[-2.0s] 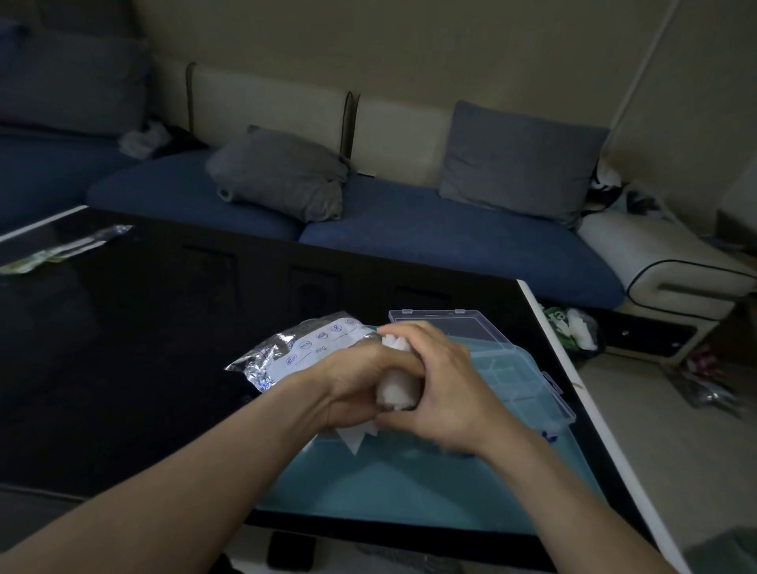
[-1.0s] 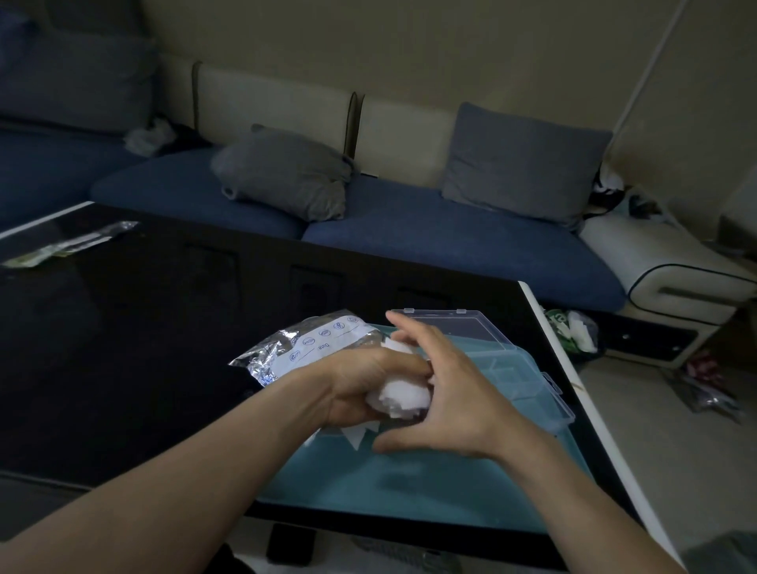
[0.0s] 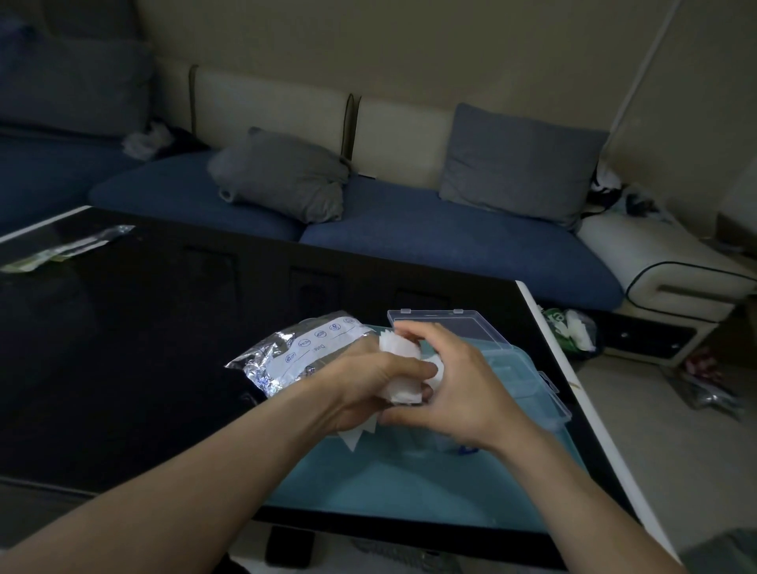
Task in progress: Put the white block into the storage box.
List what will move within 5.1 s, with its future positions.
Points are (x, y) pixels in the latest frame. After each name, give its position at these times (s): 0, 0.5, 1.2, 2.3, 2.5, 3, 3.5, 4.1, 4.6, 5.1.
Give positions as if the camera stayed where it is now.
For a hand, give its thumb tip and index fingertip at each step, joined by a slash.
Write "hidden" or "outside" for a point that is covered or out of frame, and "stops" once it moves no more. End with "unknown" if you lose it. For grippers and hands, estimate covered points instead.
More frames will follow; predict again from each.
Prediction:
stack of white square pads: (401, 369) (392, 359) (401, 365) (424, 374) (462, 363) (483, 358) (480, 379) (478, 383) (472, 383) (480, 386)
left hand: (436, 373)/(437, 356) (437, 354)/(435, 354) (436, 370)/(437, 358) (424, 416)/(447, 404) (447, 418)/(459, 404) (447, 413)/(442, 384) (435, 416)/(436, 393) (444, 408)/(454, 378) (459, 402)/(445, 393) (437, 343)/(433, 332)
right hand: (378, 420)/(389, 326) (377, 414)/(390, 325) (376, 408)/(392, 330) (432, 393)/(422, 363) (473, 357)/(471, 347) (495, 348)/(492, 325) (491, 372)/(511, 341) (478, 388)/(484, 376) (476, 389)/(489, 370) (500, 320)/(490, 309)

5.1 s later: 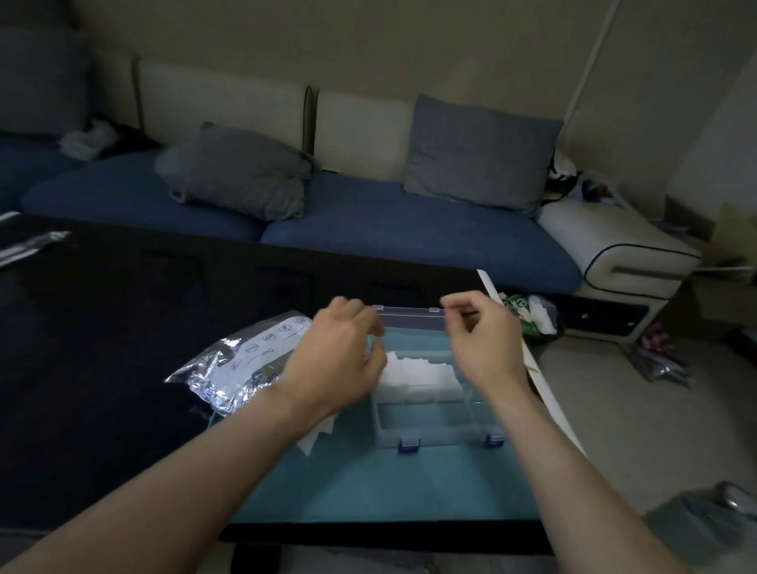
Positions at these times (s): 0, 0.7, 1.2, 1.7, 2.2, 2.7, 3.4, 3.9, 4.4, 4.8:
stack of white square pads: hidden hidden (307, 384) (322, 373) (391, 347) (377, 363) (379, 351) (378, 356) (378, 360) (382, 374)
silver foil bag with white label: (246, 365) (271, 363) (274, 367) (267, 364) (262, 370) (254, 362) stops
left hand: (385, 338)/(382, 326) (287, 348)/(284, 364) (292, 349)/(295, 360) (289, 341)/(279, 360) (342, 363)/(331, 305) (363, 346)/(364, 345) (357, 350)/(354, 359) (374, 360)/(379, 367) (350, 342)/(362, 340) (369, 362)/(372, 372)
right hand: (450, 310)/(439, 300) (295, 402)/(294, 373) (303, 404)/(321, 364) (335, 373)/(335, 394) (384, 365)/(385, 370) (364, 382)/(363, 386) (378, 338)/(378, 342) (369, 347)/(379, 356) (365, 382)/(361, 389) (366, 392)/(381, 410)

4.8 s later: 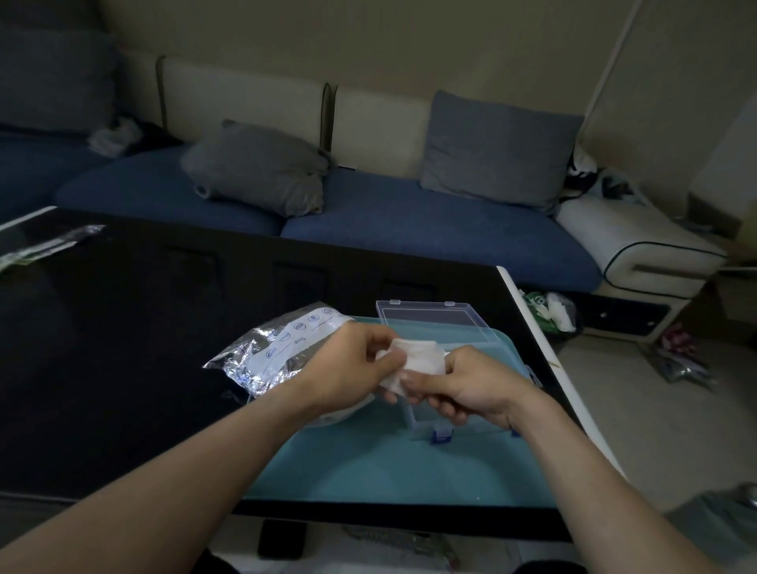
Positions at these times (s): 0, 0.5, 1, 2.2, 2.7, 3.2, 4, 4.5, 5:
stack of white square pads: (414, 363) (407, 366) (408, 380) (411, 374) (420, 374) (408, 376) (443, 361) stops
left hand: (402, 351)/(404, 362) (407, 322)/(449, 368) (438, 375)/(453, 351) (453, 363)/(466, 363) (454, 363)/(462, 373) (438, 403)/(460, 381) (421, 386)/(433, 345) (425, 392)/(430, 365) (427, 393)/(432, 363)
right hand: (399, 381)/(412, 399) (420, 350)/(412, 348) (398, 423)/(394, 313) (406, 423)/(403, 318) (398, 420)/(398, 333) (442, 383)/(420, 328) (457, 358)/(447, 333) (452, 357)/(451, 353) (454, 355)/(457, 347)

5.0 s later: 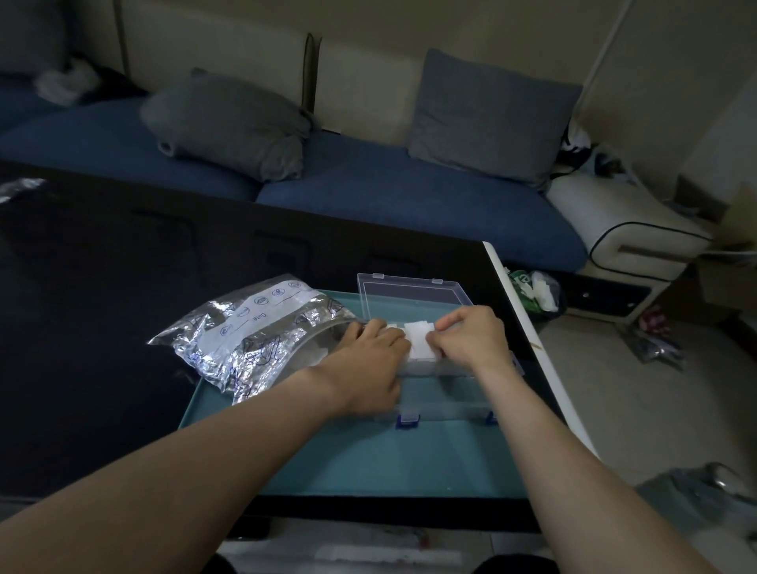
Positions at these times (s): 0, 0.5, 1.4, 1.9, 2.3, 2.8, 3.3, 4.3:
stack of white square pads: (419, 340) (421, 338) (423, 339) (415, 344) (396, 343) hidden hidden hidden
stack of white square pads: hidden hidden hidden hidden hidden hidden (287, 344) (356, 291)
silver foil bag with white label: (253, 334) (253, 334) (253, 334) (253, 334) (260, 349) (253, 337) (246, 338) (244, 331)
left hand: (401, 376)/(408, 343) (401, 381)/(410, 342) (408, 369)/(418, 326) (397, 331)/(407, 327) (324, 331)/(319, 311) (270, 320)/(271, 327) (263, 315)/(267, 324) (274, 297)/(266, 303)
right hand: (432, 336)/(435, 327) (430, 331)/(435, 339) (427, 323)/(437, 325) (425, 335)/(438, 346) (415, 340)/(407, 337) (306, 340)/(311, 330) (269, 333)/(294, 324) (367, 295)/(377, 293)

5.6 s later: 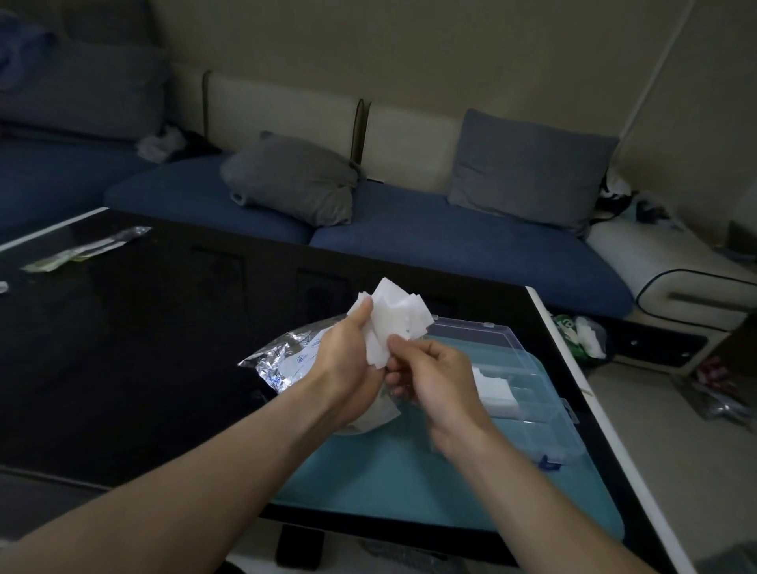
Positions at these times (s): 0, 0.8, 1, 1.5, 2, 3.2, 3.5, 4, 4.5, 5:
stack of white square pads: (392, 320) (401, 355) (404, 365) (400, 371) (398, 362) (402, 365) (413, 384) (421, 386) (418, 363) (403, 351)
left hand: (373, 296)/(410, 321) (422, 369)/(415, 375) (410, 396)/(408, 389) (392, 399)/(398, 396) (387, 382)/(381, 378) (428, 397)/(438, 394) (424, 401)/(420, 400) (421, 386)/(421, 408) (404, 365)/(418, 390) (402, 360)/(417, 364)
right hand: (389, 339)/(389, 354) (417, 374)/(423, 319) (418, 390)/(408, 355) (402, 397)/(401, 368) (435, 327)/(425, 332) (410, 372)/(416, 363) (413, 364)/(409, 355) (420, 352)/(416, 356) (468, 318)/(462, 317) (420, 370)/(442, 345)

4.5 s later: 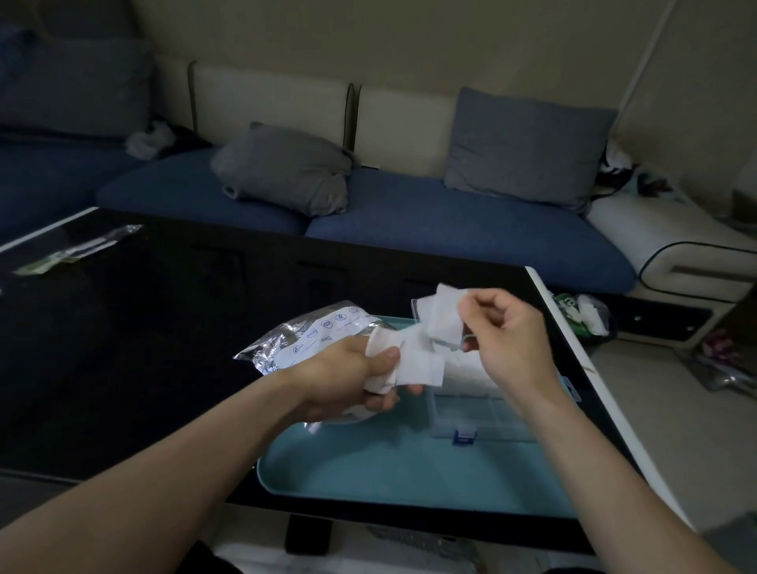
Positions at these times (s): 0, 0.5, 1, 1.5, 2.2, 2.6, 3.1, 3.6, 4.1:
stack of white square pads: (414, 348) (398, 337) (391, 312) (396, 316) (403, 319) (404, 311) (408, 354) (409, 344) (405, 364)
left hand: (400, 351)/(415, 375) (398, 346)/(413, 349) (394, 325)/(400, 317) (382, 318)/(397, 315) (397, 313)/(423, 323) (384, 310)/(411, 327) (427, 328)/(441, 366) (428, 336)/(438, 354) (440, 361)/(453, 364)
right hand: (463, 300)/(457, 299) (415, 355)/(437, 329) (409, 318)/(418, 320) (428, 309)/(429, 315) (400, 323)/(434, 315) (453, 303)/(458, 301) (411, 348)/(433, 338) (462, 312)/(462, 301) (404, 401)/(413, 296)

